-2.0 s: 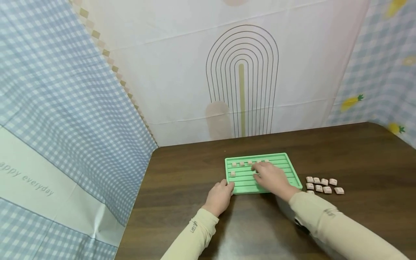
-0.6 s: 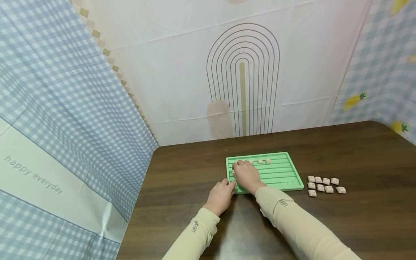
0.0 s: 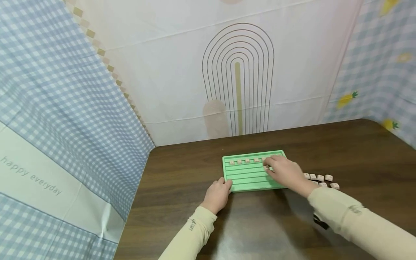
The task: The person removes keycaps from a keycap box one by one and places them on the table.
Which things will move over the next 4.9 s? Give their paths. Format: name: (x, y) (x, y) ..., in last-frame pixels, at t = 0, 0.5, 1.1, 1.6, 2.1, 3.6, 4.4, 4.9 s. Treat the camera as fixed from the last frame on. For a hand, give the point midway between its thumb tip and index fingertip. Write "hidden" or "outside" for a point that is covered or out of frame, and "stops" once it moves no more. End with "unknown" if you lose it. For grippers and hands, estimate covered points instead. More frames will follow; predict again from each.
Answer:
beige keycap: (266, 168) (316, 188) (316, 191) stops
beige keycap: (264, 159) (264, 159) (264, 159) (264, 159) (264, 159) (272, 161) (328, 195) (326, 195)
right hand: (266, 169) (316, 189) (315, 191) (311, 180) (274, 161) (272, 162) (326, 196) (325, 196)

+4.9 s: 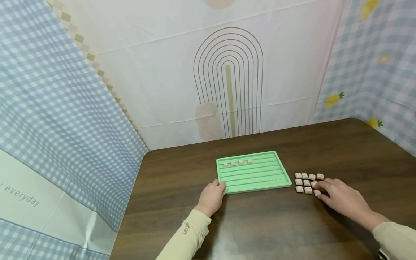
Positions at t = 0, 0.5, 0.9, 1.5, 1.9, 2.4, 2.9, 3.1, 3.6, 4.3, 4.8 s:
beige keycap: (250, 161) (250, 161) (250, 161) (249, 162) (249, 162) (258, 156) (310, 175) (324, 188) (328, 193) stops
right hand: (316, 194) (296, 174) (261, 161) (249, 162) (249, 162) (257, 158) (307, 176) (321, 188) (326, 194) (289, 171) (242, 161)

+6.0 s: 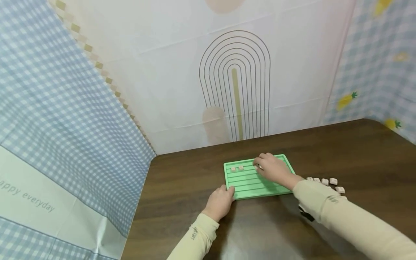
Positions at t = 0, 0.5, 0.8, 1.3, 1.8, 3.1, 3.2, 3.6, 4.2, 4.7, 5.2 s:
beige keycap: (257, 166) (306, 197) (314, 204) stops
beige keycap: (241, 168) (241, 168) (241, 168) (241, 168) (241, 168) (241, 164) (243, 163) (292, 176) (324, 206) stops
right hand: (257, 168) (304, 195) (312, 203) (308, 195) (264, 171) (242, 164) (245, 162) (290, 179) (324, 206) (323, 201) (263, 179)

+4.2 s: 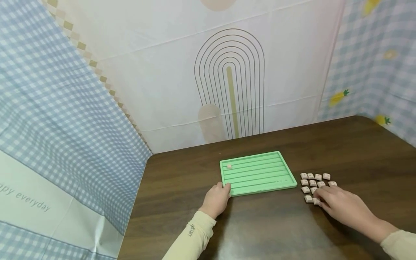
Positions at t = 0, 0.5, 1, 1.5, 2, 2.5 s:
beige keycap: (229, 166) (229, 166) (229, 166) (230, 165) (229, 164) (260, 169)
right hand: (317, 201) (316, 196) (258, 176) (229, 165) (230, 164) (260, 170)

